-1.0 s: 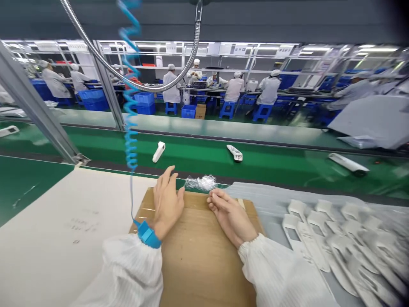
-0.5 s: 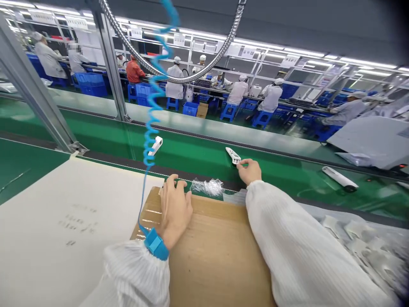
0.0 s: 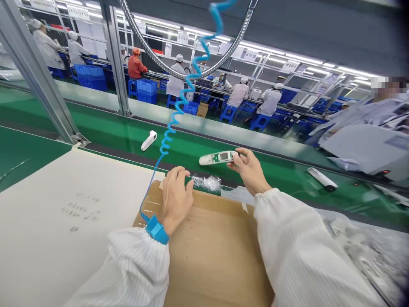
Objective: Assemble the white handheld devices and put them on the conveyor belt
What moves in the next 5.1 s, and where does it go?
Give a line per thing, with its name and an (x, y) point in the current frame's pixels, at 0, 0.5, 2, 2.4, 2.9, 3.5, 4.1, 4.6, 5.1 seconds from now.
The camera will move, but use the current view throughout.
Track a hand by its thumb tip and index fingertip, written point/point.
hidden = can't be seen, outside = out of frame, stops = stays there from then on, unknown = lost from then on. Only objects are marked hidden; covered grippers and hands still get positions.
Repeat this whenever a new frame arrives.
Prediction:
white handheld device: (219, 158) (222, 198) (201, 182) (206, 191) (204, 185) (215, 189) (202, 184) (209, 186) (213, 187)
left hand: (190, 181)/(190, 175) (213, 200)/(218, 196) (201, 186)/(197, 188) (205, 196)/(203, 198) (205, 186)/(200, 188) (212, 197)/(209, 200) (204, 186)/(197, 187) (205, 192)/(203, 196) (203, 193)/(204, 192)
right hand: (233, 153)/(235, 151) (235, 191)/(234, 188) (217, 184)/(216, 186) (220, 181)/(216, 186) (217, 188)/(216, 188) (217, 189)/(214, 195) (214, 188)/(211, 189) (214, 192)/(210, 190) (216, 191)/(209, 191)

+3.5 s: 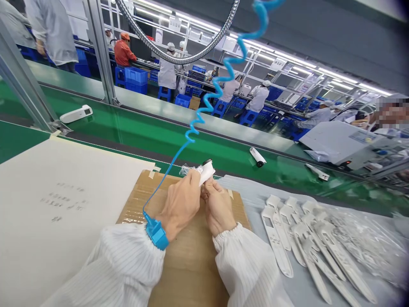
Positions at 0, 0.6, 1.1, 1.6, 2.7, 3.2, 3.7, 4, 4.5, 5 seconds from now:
white handheld device: (203, 174) (191, 170) (199, 172) (203, 172) (212, 173) (205, 174) (178, 167) (173, 161) (178, 166) (189, 170)
white handheld device: (258, 157) (258, 157) (258, 157) (258, 157) (258, 157) (258, 157) (258, 157) (258, 157) (168, 123) (136, 163)
left hand: (200, 183)/(198, 186) (193, 173)/(186, 174) (194, 179)/(192, 183) (192, 180)/(193, 179) (192, 179)/(197, 178) (195, 180)/(193, 180) (176, 169)/(171, 168) (173, 168)/(170, 167) (178, 177)/(181, 173) unknown
right hand: (206, 175)/(203, 182) (202, 174)/(200, 175) (203, 178)/(199, 177) (204, 177)/(198, 178) (212, 175)/(209, 186) (214, 176)/(211, 175) (209, 175)/(207, 179) (206, 160)/(208, 159) (179, 138)/(176, 137) (194, 163)/(187, 166)

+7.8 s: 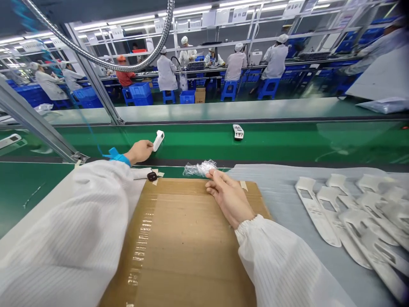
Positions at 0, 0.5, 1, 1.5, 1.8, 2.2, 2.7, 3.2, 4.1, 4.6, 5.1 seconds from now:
white handheld device: (158, 141) (98, 139) stops
white handheld device: (144, 174) (154, 162) (199, 185) (175, 173) (168, 179) (161, 180) (171, 179) (209, 194) (176, 182) (144, 128) (68, 145)
white handheld device: (238, 131) (238, 131) (238, 131) (238, 131) (238, 131) (238, 131) (238, 131) (238, 131) (238, 131) (238, 131) (182, 125)
white plastic cover: (318, 211) (318, 211) (318, 211) (318, 211) (309, 203) (299, 192) (193, 180) (217, 197) (195, 186) hidden hidden
left hand: (156, 149)/(155, 149) (163, 166)/(157, 173) (203, 190)/(208, 189) (185, 174)/(188, 177) (186, 173)/(190, 176) (194, 176)/(196, 175) (194, 183)/(196, 170) (220, 205)/(213, 193) (192, 185)/(189, 175) (154, 137)/(149, 138) (171, 140)/(163, 134)
right hand: (213, 170)/(209, 172) (205, 174)/(203, 175) (212, 175)/(211, 174) (214, 167)/(212, 170) (258, 167)/(250, 162) (293, 165)/(297, 170) (200, 175)/(197, 170) (236, 159)/(217, 178) (212, 168)/(204, 170) (207, 173)/(210, 170) (209, 173)/(211, 169)

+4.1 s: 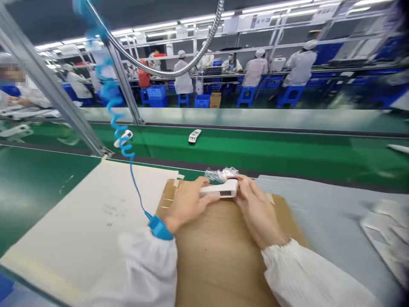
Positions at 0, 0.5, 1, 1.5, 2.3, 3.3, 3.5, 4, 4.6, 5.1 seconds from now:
white handheld device: (219, 189) (174, 132) (116, 140) stops
white handheld device: (194, 136) (194, 136) (200, 136) (242, 185) (225, 192) (178, 172) (185, 175) (199, 177) (220, 184) (244, 192)
white plastic cover: (384, 255) (384, 255) (384, 255) (384, 255) (384, 255) (384, 255) (384, 255) (389, 254) (221, 183) (239, 191)
left hand: (214, 192)/(209, 181) (172, 139)/(167, 139) (188, 143)/(181, 137) (209, 165)/(199, 149) (216, 192)/(220, 198) (189, 175)/(190, 176) (187, 173)/(189, 175) (205, 171)/(203, 175) (216, 183)/(217, 173) (234, 197)/(233, 186)
right hand: (239, 176)/(227, 177) (231, 181)/(231, 177) (233, 181)/(233, 177) (233, 181)/(230, 177) (236, 182)/(235, 186) (228, 170)/(225, 176) (239, 177)/(238, 178) (375, 215)/(372, 213) (235, 176)/(229, 173) (259, 168)/(239, 176)

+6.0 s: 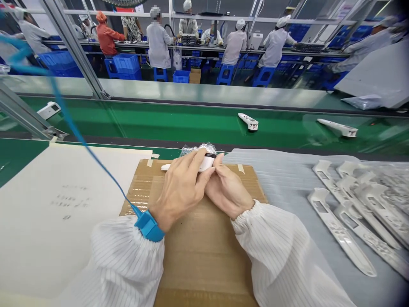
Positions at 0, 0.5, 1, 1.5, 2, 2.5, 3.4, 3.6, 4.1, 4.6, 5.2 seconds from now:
white handheld device: (201, 161) (209, 161) (240, 177) (218, 172) (168, 106) (75, 105) stops
white handheld device: (249, 122) (249, 122) (249, 122) (249, 122) (249, 122) (232, 109) (197, 165) (173, 155) (171, 161) (183, 160) (201, 159)
white plastic cover: (201, 165) (209, 164) (238, 180) (215, 174) hidden hidden hidden hidden hidden hidden hidden
white plastic cover: (341, 232) (341, 232) (341, 232) (341, 232) (341, 232) (341, 232) (341, 232) (341, 232) (314, 210) (284, 186) (202, 163)
left hand: (212, 168)/(209, 150) (210, 171)/(206, 153) (228, 187)/(222, 177) (207, 158)/(217, 179) (170, 120)/(164, 115) (216, 124)/(212, 120) (194, 176)/(200, 159) (179, 162)/(179, 156) (184, 155)/(180, 152) (187, 149)/(194, 153) (202, 165)/(205, 153)
right hand: (215, 146)/(197, 152) (224, 144)/(210, 150) (243, 141)/(237, 166) (233, 141)/(213, 150) (221, 147)/(216, 151) (221, 150)/(219, 151) (203, 165)/(201, 170) (202, 166)/(201, 173) (276, 164)/(255, 158) (285, 154)/(281, 152) (214, 154)/(203, 153)

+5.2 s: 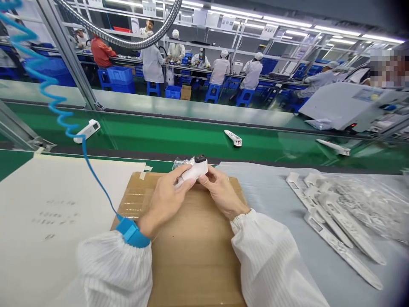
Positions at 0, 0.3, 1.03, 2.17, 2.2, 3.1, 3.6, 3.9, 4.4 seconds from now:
white handheld device: (192, 172) (213, 188) (194, 177) (132, 135) stops
white handheld device: (233, 138) (233, 138) (233, 138) (211, 132) (211, 132) (186, 178) (162, 170) (162, 169) (177, 170)
white plastic cover: (193, 177) (215, 191) (195, 179) hidden hidden hidden hidden hidden hidden
white plastic cover: (305, 200) (305, 200) (305, 200) (305, 200) (305, 200) (305, 200) (305, 200) (298, 201) (284, 202)
left hand: (194, 179)/(196, 167) (212, 202)/(202, 187) (197, 186)/(195, 171) (212, 142)/(210, 135) (210, 141)/(208, 132) (178, 185)/(186, 176) (170, 164)/(168, 166) (171, 161)/(170, 161) (178, 160)/(183, 164)
right hand: (204, 169)/(194, 167) (225, 159)/(212, 175) (207, 164)/(194, 168) (204, 169)/(204, 167) (205, 168)/(205, 167) (193, 179)/(193, 182) (205, 164)/(204, 166) (285, 188)/(272, 184) (293, 178)/(293, 182)

